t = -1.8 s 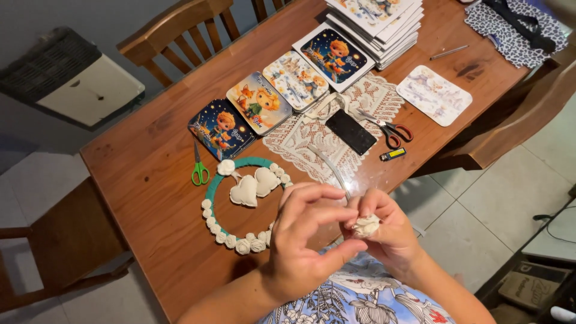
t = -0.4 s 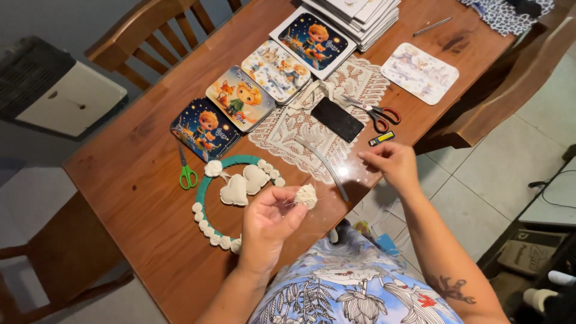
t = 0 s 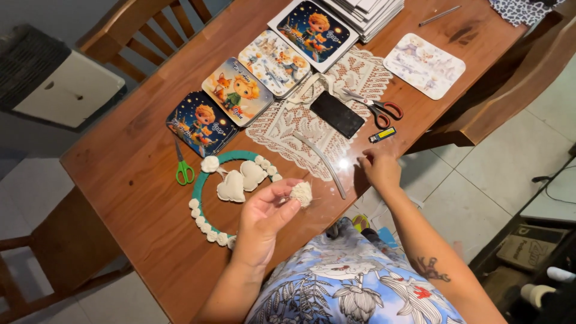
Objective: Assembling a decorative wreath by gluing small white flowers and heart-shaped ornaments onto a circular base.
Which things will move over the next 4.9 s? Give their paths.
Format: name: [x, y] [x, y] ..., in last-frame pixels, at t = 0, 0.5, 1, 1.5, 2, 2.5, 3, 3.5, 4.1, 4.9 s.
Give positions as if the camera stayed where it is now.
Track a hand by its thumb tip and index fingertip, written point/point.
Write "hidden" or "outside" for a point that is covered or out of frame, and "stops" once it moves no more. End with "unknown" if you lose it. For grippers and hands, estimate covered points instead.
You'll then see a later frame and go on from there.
small white fabric rose: [301, 193] [298, 188] [317, 187] [326, 195] [351, 205] stops
black and yellow lighter: [383, 135] [377, 137] [353, 166] [364, 188] [394, 208] [379, 212] stops
long translucent glue stick: [326, 162] [326, 162] [326, 162] [334, 169] [355, 172] [355, 173] [354, 174] [354, 174] [352, 175] [350, 178]
left hand: [298, 202]/[296, 192] [295, 196]/[292, 191] [314, 190]/[314, 184] [323, 198]/[322, 191] [348, 209]/[349, 202] [346, 210]/[347, 204] stops
right hand: [362, 157]/[364, 155] [380, 141]/[375, 133] [342, 175]/[354, 166] [357, 196]/[366, 189] [396, 201]/[390, 199] [379, 203]/[370, 213] [382, 200]/[371, 212] [381, 200]/[371, 211] [380, 201]/[371, 213] [380, 204]/[371, 216]

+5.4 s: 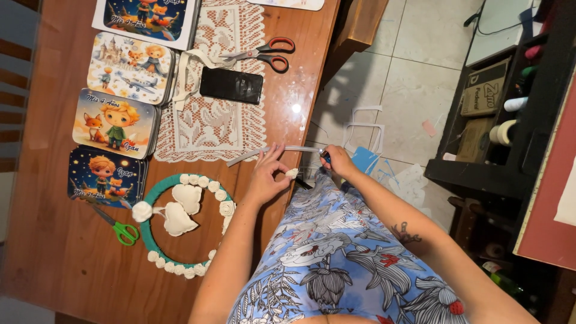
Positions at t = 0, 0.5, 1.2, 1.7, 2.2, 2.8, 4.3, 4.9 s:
small white fabric rose: [292, 174] [291, 174] [291, 174] [291, 173] [260, 180] [211, 267] [186, 321] outside
black and yellow lighter: [325, 157] [325, 157] [325, 158] [335, 134] [275, 120] [267, 112] stops
long translucent glue stick: [272, 148] [272, 148] [272, 149] [270, 152] [257, 160] [301, 133] [339, 312] [210, 239]
left hand: [291, 180]/[289, 174] [291, 179]/[289, 174] [291, 180]/[289, 175] [290, 179]/[288, 173] [261, 187]/[256, 180] [209, 273]/[199, 267] outside outside
right hand: [323, 148]/[321, 164] [323, 147]/[322, 164] [323, 147]/[322, 165] [335, 133]/[333, 132] [271, 139]/[275, 124] [300, 135]/[298, 129] [276, 316]/[270, 288] [177, 256]/[178, 251]

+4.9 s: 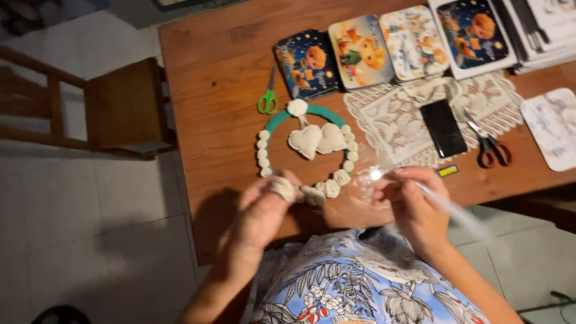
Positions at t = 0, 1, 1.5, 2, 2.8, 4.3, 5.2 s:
small white fabric rose: [284, 189] [318, 192] [364, 167] [348, 156] [361, 157] [362, 157] [348, 125]
long translucent glue stick: [436, 198] [422, 154] [393, 103] [381, 96] [375, 107] [379, 124] [395, 130]
left hand: [279, 195]/[288, 183] [330, 195]/[327, 189] [361, 170]/[358, 163] [347, 157]/[343, 153] [360, 161]/[355, 156] [360, 161]/[355, 156] [344, 128]/[341, 125]
right hand: [404, 178]/[396, 174] [388, 138]/[385, 138] [356, 116]/[358, 114] [351, 115]/[352, 113] [354, 116]/[349, 115] [354, 124]/[358, 123] [403, 173]/[410, 167]

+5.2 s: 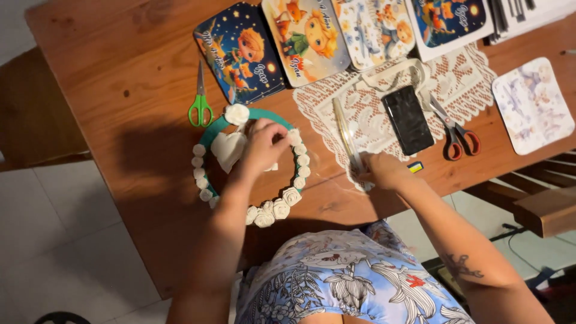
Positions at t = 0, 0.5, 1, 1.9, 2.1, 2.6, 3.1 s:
left hand: [289, 142]/[285, 137] [283, 127]/[282, 123] [282, 128]/[280, 127] [288, 130]/[283, 127] [286, 130]/[281, 130] [286, 123]/[285, 125] [327, 121]/[326, 91]
right hand: [360, 180]/[368, 171] [308, 159]/[315, 148] [291, 142]/[295, 135] [293, 143]/[299, 136] [292, 142]/[292, 133] [298, 140]/[306, 137] [384, 136]/[405, 124]

